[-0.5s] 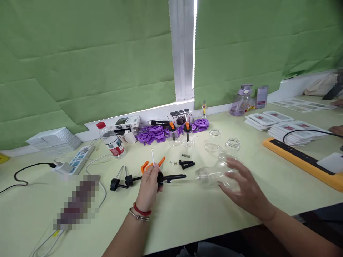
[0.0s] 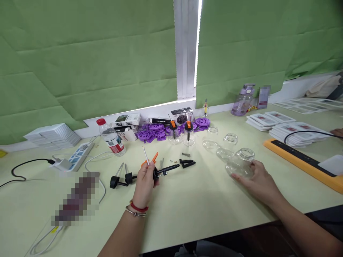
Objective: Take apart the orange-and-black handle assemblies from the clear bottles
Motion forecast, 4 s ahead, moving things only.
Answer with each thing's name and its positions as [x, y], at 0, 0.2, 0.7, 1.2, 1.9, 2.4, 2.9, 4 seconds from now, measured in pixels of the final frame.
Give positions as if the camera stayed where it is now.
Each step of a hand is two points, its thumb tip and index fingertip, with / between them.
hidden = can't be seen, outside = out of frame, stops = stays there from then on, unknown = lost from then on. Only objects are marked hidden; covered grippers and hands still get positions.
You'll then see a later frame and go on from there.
clear bottle: [241, 164] [235, 158] stops
black sprayer cap with metal spout: [155, 174] [155, 175] [164, 181] [162, 172] stops
orange lever handle: [154, 158] [153, 159] [166, 165] [166, 188] [171, 191] [173, 191] [172, 190] [171, 188]
black pump tube: [169, 168] [169, 169] [174, 180] [176, 170] [173, 173] [175, 173] [174, 172] [173, 171]
small brass nozzle tip: [144, 147] [143, 147] [159, 150] [157, 210] [162, 215] [164, 215] [164, 213] [163, 212]
left hand: [154, 162]/[156, 170] [155, 163]/[156, 171] [164, 168]/[161, 163] [167, 167]/[170, 166] [172, 166]/[170, 176] [174, 168]/[171, 177] [172, 166]/[169, 175] [171, 166]/[169, 174]
right hand: [233, 172]/[248, 161] [230, 167]/[244, 154] [187, 182]/[175, 176] [182, 170]/[178, 171] [177, 175]/[176, 171] [177, 174]/[175, 170] stops

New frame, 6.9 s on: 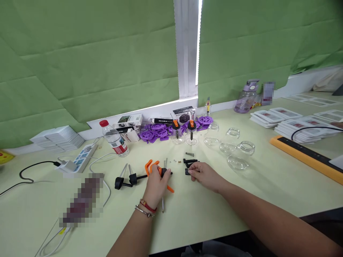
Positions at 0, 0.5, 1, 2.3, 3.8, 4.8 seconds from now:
black sprayer cap with metal spout: [163, 173] [155, 178] [155, 178] [155, 178] [155, 178] hidden
orange lever handle: [169, 188] [160, 186] [152, 184] [152, 184] [152, 184] hidden
small metal spring: hidden hidden [185, 174] [185, 174] [185, 152] [192, 149]
small brass nozzle tip: [163, 211] hidden hidden [177, 199] stops
left hand: [170, 168]/[164, 172] [182, 177]/[180, 176] [181, 174]/[183, 179] [175, 173]/[176, 179] [175, 169]/[178, 172] [167, 164]/[172, 164]
right hand: [189, 171]/[189, 173] [191, 171]/[193, 176] [193, 171]/[194, 175] [188, 172]/[186, 170] [185, 154]/[185, 150] [192, 149]/[190, 148]

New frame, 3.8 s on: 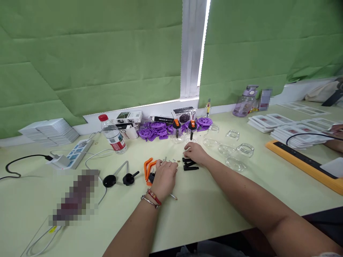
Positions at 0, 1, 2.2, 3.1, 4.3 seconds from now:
black sprayer cap with metal spout: [152, 177] hidden [158, 178] [159, 190] [159, 190]
orange lever handle: [148, 181] hidden [161, 185] [169, 179] [169, 180]
small metal spring: [185, 151] [192, 149] [192, 157] stops
small brass nozzle tip: [176, 199] [176, 199] [177, 201] [176, 166] [175, 162]
left hand: [175, 168]/[178, 171] [168, 163]/[173, 163] [157, 180]/[154, 179] [167, 177]/[162, 187] [165, 176]/[158, 187]
right hand: [184, 153]/[184, 150] [192, 149]/[190, 148] [168, 184]/[166, 188] [173, 162]/[176, 169] [170, 159]/[176, 166]

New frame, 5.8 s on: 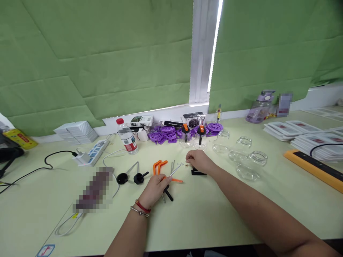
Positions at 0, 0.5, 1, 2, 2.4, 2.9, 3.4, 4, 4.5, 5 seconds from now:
black sprayer cap with metal spout: [166, 189] [163, 186] [166, 182] [172, 177] [174, 180] [175, 179] [176, 180] [176, 178] [177, 180] [181, 174]
orange lever handle: [176, 181] [172, 176] [170, 171] [175, 169] [176, 170] [178, 169] [172, 173] [172, 170] [173, 173] [177, 168]
small brass nozzle tip: [187, 161] [183, 167] [186, 168] stops
thin metal piston rod: hidden hidden hidden hidden hidden hidden [160, 176] [162, 175] [166, 180] [172, 168]
left hand: [172, 176]/[165, 186] [169, 173]/[164, 183] [165, 169]/[168, 178] [169, 174]/[170, 175] [170, 175]/[168, 178] [173, 179]/[170, 183] [166, 175]/[165, 182] [166, 174]/[163, 181] [163, 171]/[164, 179] [166, 169]/[168, 170]
right hand: [187, 161]/[186, 162] [185, 168]/[185, 171] [173, 191]/[174, 195] [179, 183]/[184, 189] [178, 188]/[181, 191] [179, 185]/[183, 190] [182, 182]/[181, 188] [182, 181]/[180, 186] [181, 181]/[181, 186] [186, 175]/[182, 178]

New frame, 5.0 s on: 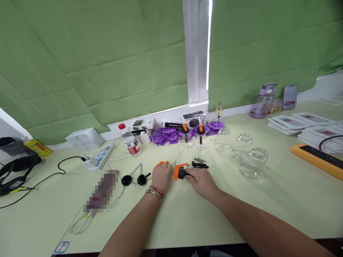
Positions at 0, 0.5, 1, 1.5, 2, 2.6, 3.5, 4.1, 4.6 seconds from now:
black sprayer cap with metal spout: [182, 173] [180, 175] [179, 181] [176, 184] [176, 185] [160, 183] [138, 177] stops
orange lever handle: [177, 168] [177, 170] [177, 174] [152, 160] [156, 163] [152, 166] stops
clear bottle: [201, 142] [201, 142] [201, 142] [201, 142] [201, 142] [201, 142] [200, 142] [173, 194] [169, 212]
orange-and-black sprayer assembly: [201, 130] [201, 130] [201, 130] [201, 130] [201, 130] [201, 130] [201, 129] [170, 171] [161, 180]
left hand: [168, 169]/[169, 170] [167, 175]/[171, 177] [178, 176]/[176, 174] [150, 162]/[149, 163] [153, 164]/[151, 168] [162, 177]/[161, 172] [136, 168]/[136, 174] [179, 174]/[172, 154] [161, 174]/[167, 172]
right hand: [186, 174]/[183, 178] [185, 176]/[184, 182] [183, 181]/[182, 186] [183, 185]/[183, 190] [183, 185]/[185, 191] [177, 193]/[174, 186] [199, 134]/[198, 124] [173, 182]/[167, 165] [177, 158]/[181, 167]

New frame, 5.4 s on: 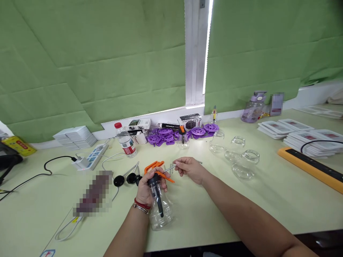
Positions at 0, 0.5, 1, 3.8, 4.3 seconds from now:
clear bottle: [161, 211] [157, 212] [160, 210] [190, 188] [207, 185]
orange-and-black sprayer assembly: [154, 179] [154, 177] [154, 177] [168, 181] [161, 178]
left hand: [155, 172]/[162, 172] [152, 170]/[161, 171] [153, 170]/[162, 170] [167, 172]/[169, 178] [159, 167]/[162, 178]
right hand: [175, 164]/[174, 166] [177, 164]/[176, 161] [181, 163]/[178, 162] [197, 204]/[188, 183] [217, 195]/[211, 181]

